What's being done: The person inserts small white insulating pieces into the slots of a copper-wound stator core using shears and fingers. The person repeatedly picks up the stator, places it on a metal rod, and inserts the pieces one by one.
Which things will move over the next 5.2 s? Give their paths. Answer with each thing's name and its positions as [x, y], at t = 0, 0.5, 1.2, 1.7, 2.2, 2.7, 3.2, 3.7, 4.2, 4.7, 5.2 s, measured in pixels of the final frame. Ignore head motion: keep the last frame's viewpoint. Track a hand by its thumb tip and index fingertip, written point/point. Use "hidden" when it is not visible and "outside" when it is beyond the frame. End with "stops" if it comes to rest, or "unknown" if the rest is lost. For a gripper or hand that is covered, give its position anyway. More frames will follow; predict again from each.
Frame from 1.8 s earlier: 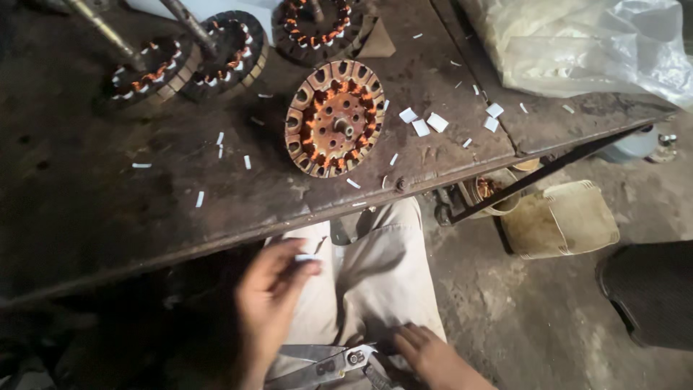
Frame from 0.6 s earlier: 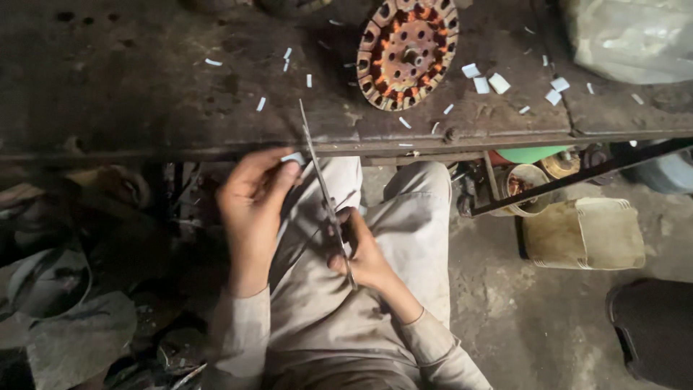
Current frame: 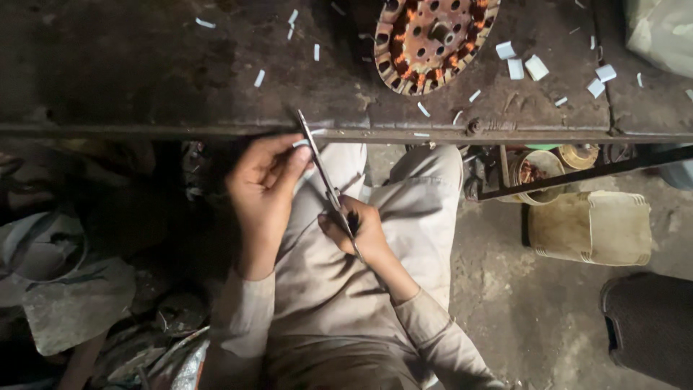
copper-wound stator with shaft: [436, 32] [436, 32] [436, 32] [444, 27] [458, 57] [455, 70] [464, 80] [468, 84] [469, 83] [473, 84] [475, 83]
large metal shears: [334, 199] [379, 289] [338, 296] stops
small white insulating piece: [302, 144] [242, 157] [370, 96] [490, 38] [496, 44] [503, 43] [490, 60] [492, 76] [492, 59] [493, 70] hidden
left hand: [302, 154]/[296, 138] [241, 165]/[232, 145] [394, 188]/[410, 168] outside [471, 54]/[479, 7] [463, 65]/[470, 19] [463, 75]/[473, 27] [469, 80]/[475, 34] [470, 87]/[477, 38] [464, 95]/[488, 33] [480, 122]/[469, 54]
right hand: [321, 220]/[345, 225] [373, 313]/[372, 254] [422, 217]/[426, 201] [498, 57]/[518, 47] [507, 68]/[528, 53] [512, 52]/[532, 47] [503, 71]/[524, 67] [503, 88]/[521, 85] [511, 74]/[507, 63] [494, 108]/[494, 83] [509, 94]/[555, 39]

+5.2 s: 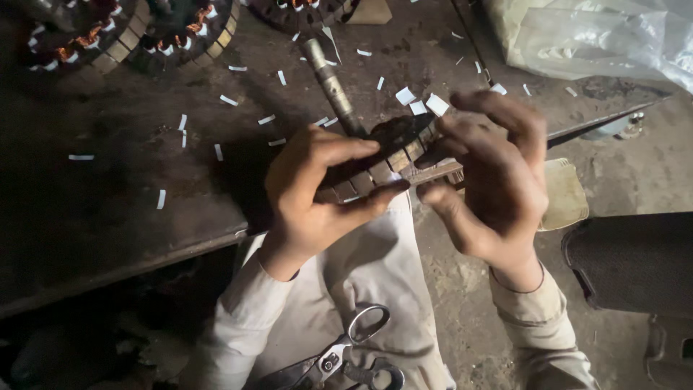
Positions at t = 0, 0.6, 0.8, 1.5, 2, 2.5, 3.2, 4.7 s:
copper-wound stator with shaft: [381, 158] [396, 178] [398, 178] [363, 95] [359, 85] stops
large metal shears: [329, 361] [329, 361] [329, 361] [329, 361] [327, 346] [322, 349] [352, 274] [337, 235]
left hand: [398, 196]/[364, 147] [417, 238]/[389, 189] [428, 223]/[395, 171] [355, 105]/[306, 66] [433, 120]/[439, 102] [420, 160]/[440, 147] [416, 131]/[417, 117] [334, 184]/[332, 168]
right hand: [412, 196]/[434, 137] [402, 227]/[433, 181] [414, 217]/[448, 170] [407, 243]/[420, 210] [381, 366]/[364, 329] [378, 369]/[352, 330] [356, 320]/[354, 274] [331, 258]/[340, 256]

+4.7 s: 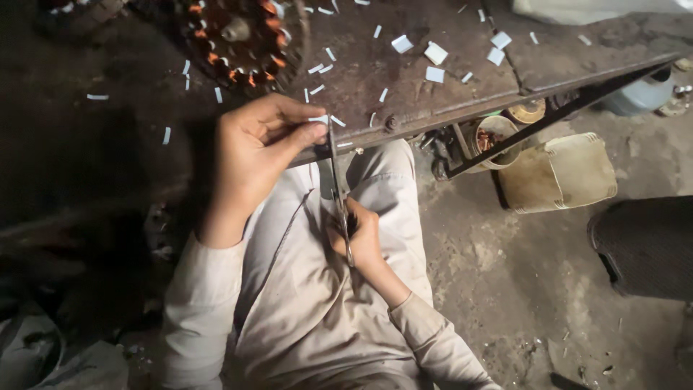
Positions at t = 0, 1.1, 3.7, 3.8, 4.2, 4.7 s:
copper-wound stator with shaft: [240, 32] hidden hidden hidden [300, 42] [299, 48]
large metal shears: [340, 200] [324, 313] stops
small white insulating piece: [318, 120] hidden hidden hidden [363, 104] [317, 60]
left hand: [320, 129]/[318, 113] [289, 222]/[297, 220] [374, 49]/[356, 25] [377, 46]/[359, 22] [283, 56]/[272, 19] [302, 80]/[291, 31]
right hand: [334, 224]/[342, 222] [363, 290]/[359, 269] unknown

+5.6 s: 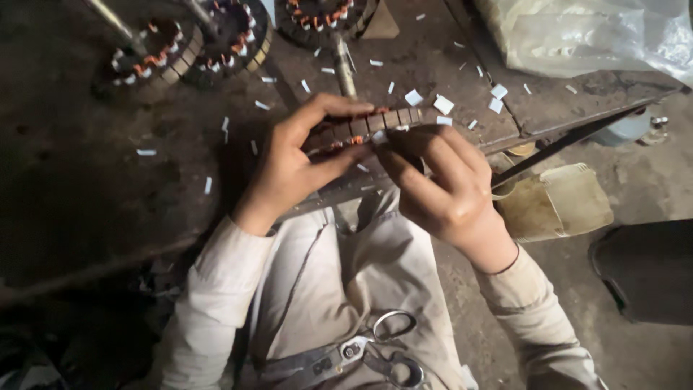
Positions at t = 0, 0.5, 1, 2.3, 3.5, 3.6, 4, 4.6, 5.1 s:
copper-wound stator with shaft: [363, 130] [362, 135] [368, 134] [373, 174] [367, 134] [367, 134] [363, 120] [342, 92] [336, 94]
left hand: [364, 150]/[363, 113] [363, 158]/[366, 117] [371, 159]/[372, 116] [381, 218]/[368, 167] [344, 151]/[332, 143] [345, 151]/[340, 143] [335, 144]/[342, 134] [319, 106]/[305, 85] [333, 115]/[340, 93]
right hand: [399, 170]/[383, 145] [384, 177]/[384, 162] [398, 156]/[398, 149] [379, 197]/[412, 166] [390, 149]/[391, 142] [386, 147]/[384, 143] [378, 148]/[375, 134] [425, 298]/[424, 279] [406, 367]/[379, 332]

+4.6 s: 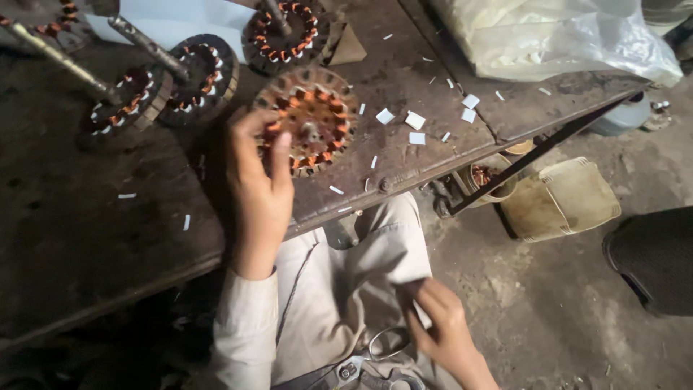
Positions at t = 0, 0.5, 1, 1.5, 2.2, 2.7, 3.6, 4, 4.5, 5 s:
copper-wound stator with shaft: [305, 121] [300, 123] [300, 123] [300, 123] [300, 123] [300, 123] [300, 123] [300, 123] [311, 123] [339, 148]
large metal shears: [349, 370] [342, 365] [352, 363] [354, 313] [328, 290] [327, 291] [343, 368] stops
small white insulating piece: hidden hidden [414, 128] [283, 198] [278, 247] [279, 246] [345, 299] [371, 259] [392, 215] [351, 162]
left hand: [284, 135]/[269, 118] [293, 144]/[294, 124] [430, 176]/[428, 161] [294, 209]/[291, 189] [280, 255]/[273, 241] [283, 254]/[277, 241] [335, 299]/[343, 283] [281, 207]/[275, 193] [299, 111]/[292, 92] [340, 175]/[334, 132]
right hand: [410, 309]/[406, 290] [397, 381]/[369, 347] outside/[385, 356] [355, 358]/[359, 324] [320, 324]/[344, 316] [319, 315]/[339, 320] [373, 323]/[358, 306] [388, 262]/[389, 258] [402, 220]/[410, 203] [368, 169]/[374, 163]

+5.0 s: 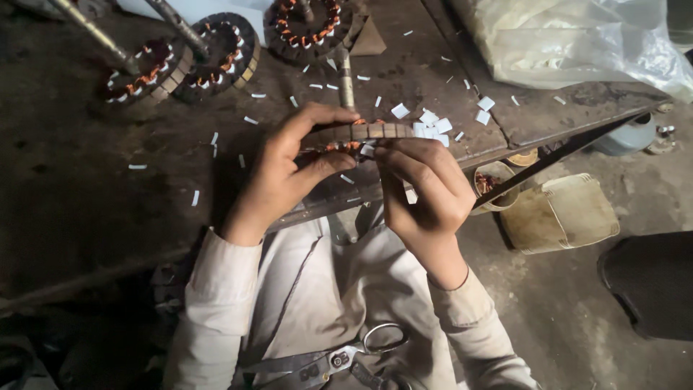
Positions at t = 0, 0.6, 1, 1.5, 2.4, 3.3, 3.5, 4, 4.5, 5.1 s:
copper-wound stator with shaft: [355, 138] [352, 138] [353, 140] [346, 139] [366, 175] [344, 104] [321, 114] [250, 106] stops
large metal shears: [340, 359] [340, 359] [340, 359] [340, 359] [340, 359] [340, 359] [340, 359] [342, 362] [346, 347] [362, 251]
small white insulating piece: [368, 151] [365, 150] [360, 150] [357, 144] [369, 180] hidden hidden hidden hidden hidden
small white insulating piece: hidden hidden hidden hidden hidden hidden hidden hidden [417, 130] [373, 145]
left hand: [355, 164]/[352, 120] [350, 160]/[349, 122] [348, 162]/[348, 124] [343, 163]/[344, 120] [374, 200]/[347, 156] [330, 108]/[300, 72] [311, 118]/[278, 84] [421, 141]/[433, 118] [418, 137]/[415, 121] [378, 134]/[367, 134]
right hand: [384, 159]/[391, 152] [385, 163]/[386, 158] [379, 162]/[371, 156] [385, 177]/[358, 149] [362, 191]/[384, 129] [375, 222]/[400, 189] [366, 345]/[365, 327] outside/[370, 348] [373, 388]/[377, 348] [331, 296]/[345, 290]

